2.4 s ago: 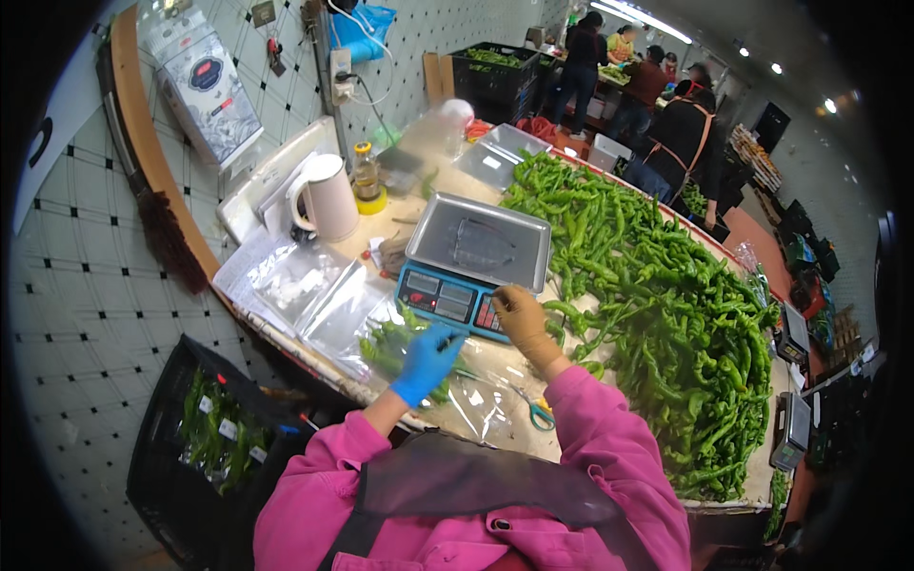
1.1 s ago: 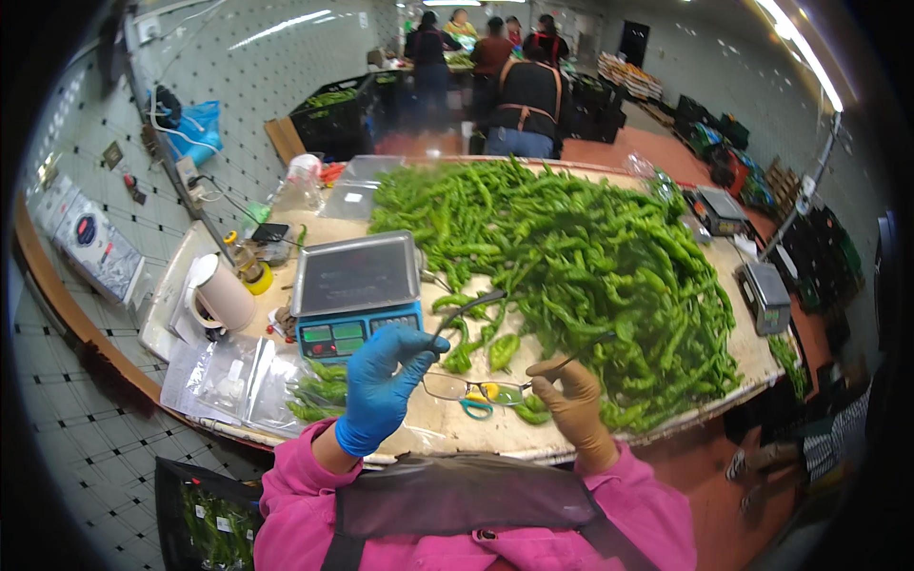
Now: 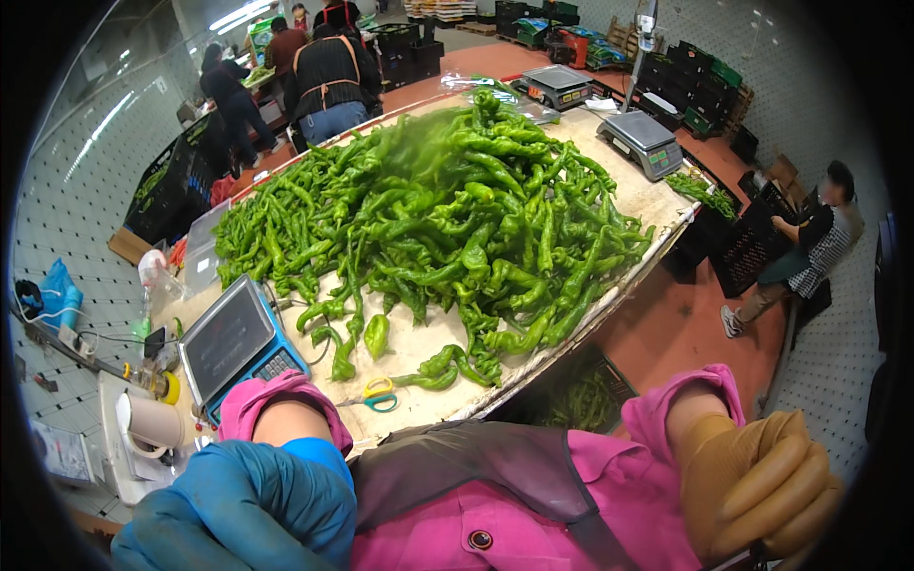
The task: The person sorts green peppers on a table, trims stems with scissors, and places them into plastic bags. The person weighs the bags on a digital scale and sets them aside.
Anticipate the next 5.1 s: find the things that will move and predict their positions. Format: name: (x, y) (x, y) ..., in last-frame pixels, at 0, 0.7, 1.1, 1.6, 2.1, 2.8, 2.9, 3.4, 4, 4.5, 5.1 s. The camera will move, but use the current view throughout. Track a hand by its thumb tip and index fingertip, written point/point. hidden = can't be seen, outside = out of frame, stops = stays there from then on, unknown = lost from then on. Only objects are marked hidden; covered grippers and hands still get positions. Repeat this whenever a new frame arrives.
long light green pepper: hidden (480, 193) (482, 204) (465, 229) (443, 253) hidden hidden hidden hidden hidden hidden
thick wrinkled green pepper: (496, 148) (496, 148) (496, 148) (469, 160) (478, 161) hidden hidden hidden hidden hidden hidden
handful of green peppers: hidden hidden hidden hidden hidden hidden hidden (606, 248) (624, 206) (640, 338) hidden

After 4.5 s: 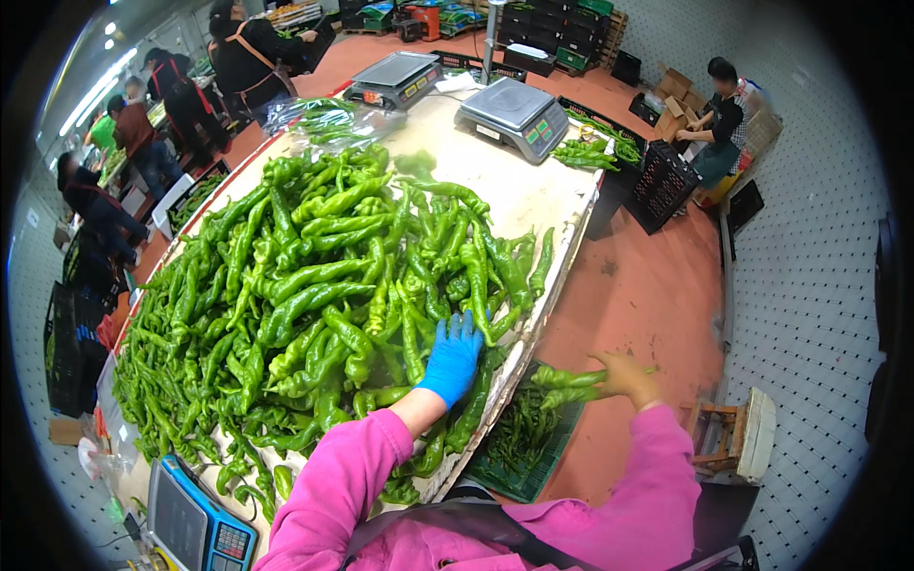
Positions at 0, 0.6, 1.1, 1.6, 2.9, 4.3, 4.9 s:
slender green pepper: hidden (515, 238) (554, 159) (631, 217) hidden hidden hidden
left hand: (470, 350)/(482, 316) (482, 339)/(436, 292) (483, 358)/(471, 310) (497, 398)/(491, 358) (484, 421)/(491, 394) (396, 505)/(396, 478) (359, 527)/(354, 507)
right hand: (595, 381)/(591, 354) (502, 238)/(496, 246) (529, 175)/(533, 169) (620, 231)/(615, 225) (525, 240)/(525, 228) (447, 279)/(450, 276) (535, 238)/(541, 235)

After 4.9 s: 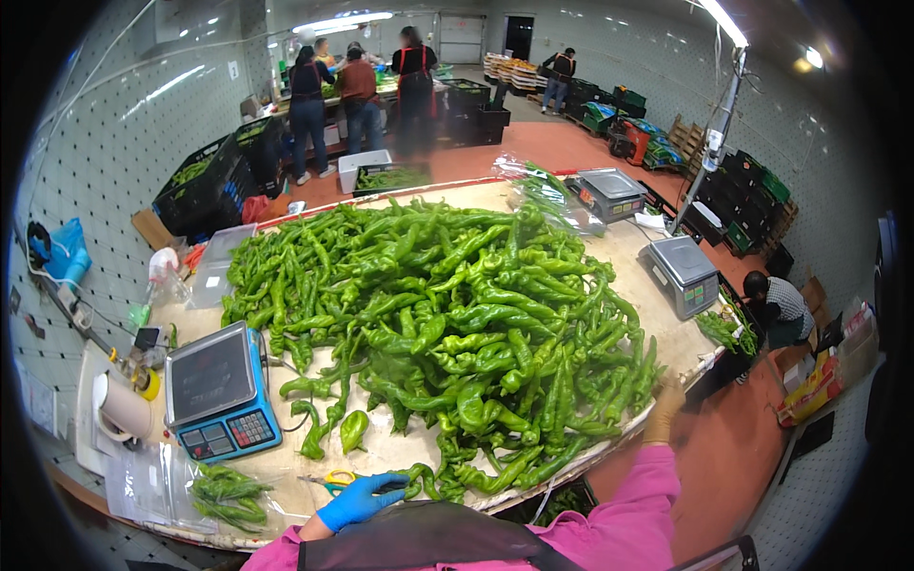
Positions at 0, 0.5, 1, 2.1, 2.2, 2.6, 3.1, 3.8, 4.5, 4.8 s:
long curved green pepper: hidden hidden hidden (621, 377) (622, 401) (615, 431) (469, 387) (384, 427) hidden hidden
left hand: (403, 495)/(408, 479) (376, 503)/(375, 488) (361, 492)/(358, 480) (399, 491)/(404, 473) (397, 492)/(402, 475) (395, 491)/(403, 476) (397, 488)/(400, 474) (381, 497)/(379, 480) (317, 516)/(313, 499) (314, 509)/(310, 494)
right hand: (658, 371)/(662, 372) (464, 285)/(466, 270) (468, 249)/(469, 247) (647, 359)/(640, 361) (651, 380)/(644, 385) (640, 409)/(638, 417) (464, 415)/(476, 397) (393, 445)/(399, 429) (396, 448)/(397, 430) (379, 369)/(382, 349)

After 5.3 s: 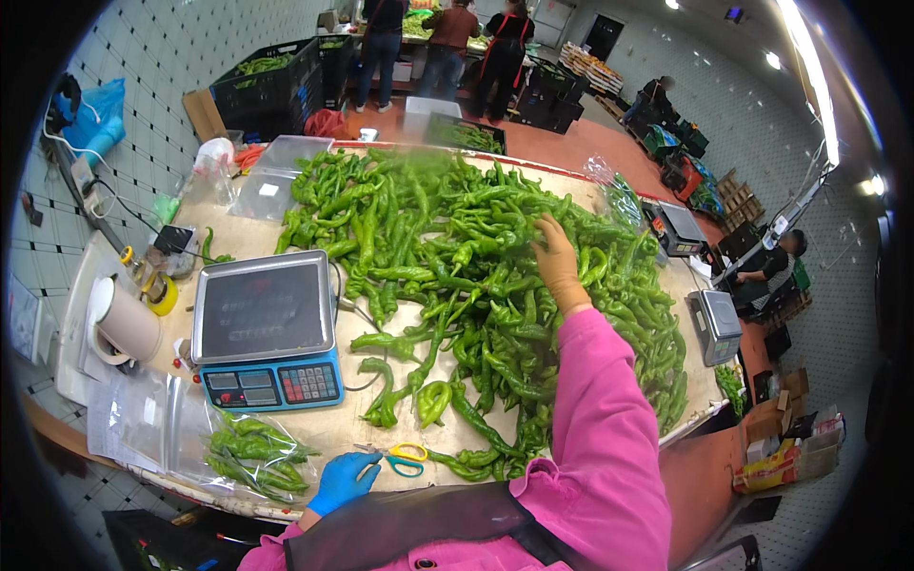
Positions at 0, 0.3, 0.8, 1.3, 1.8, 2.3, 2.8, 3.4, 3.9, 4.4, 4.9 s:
plump light green pepper: hidden (552, 251) (433, 437) (386, 432) (422, 434) (454, 418) (568, 484) (587, 526) hidden hidden hidden
green pepper with long stem: hidden hidden hidden (519, 286) (548, 424) (482, 431) (572, 501) (594, 534) hidden hidden hidden
small thin wrinkled green pepper: (460, 468) (460, 468) (460, 468) (460, 468) (460, 468) (460, 468) (460, 468) (460, 468) (460, 468) (444, 478) (445, 478)
left hand: (380, 469)/(380, 457) (392, 462)/(396, 453) (424, 446)/(422, 409) (400, 440)/(392, 426) (440, 442)/(441, 405) (489, 457)/(493, 438) (471, 508)/(484, 486) (437, 496)/(446, 486) (429, 495)/(434, 481) (416, 494)/(422, 480) (418, 490)/(423, 479)
right hand: (532, 246)/(535, 221) (561, 278)/(580, 253) (449, 463)/(432, 412) (530, 289)/(518, 279) (540, 419)/(543, 403) (447, 497)/(516, 435) (536, 521)/(583, 497) (569, 538)/(595, 537) (498, 474)/(512, 460) (457, 483)/(463, 468) (457, 481)/(462, 466)

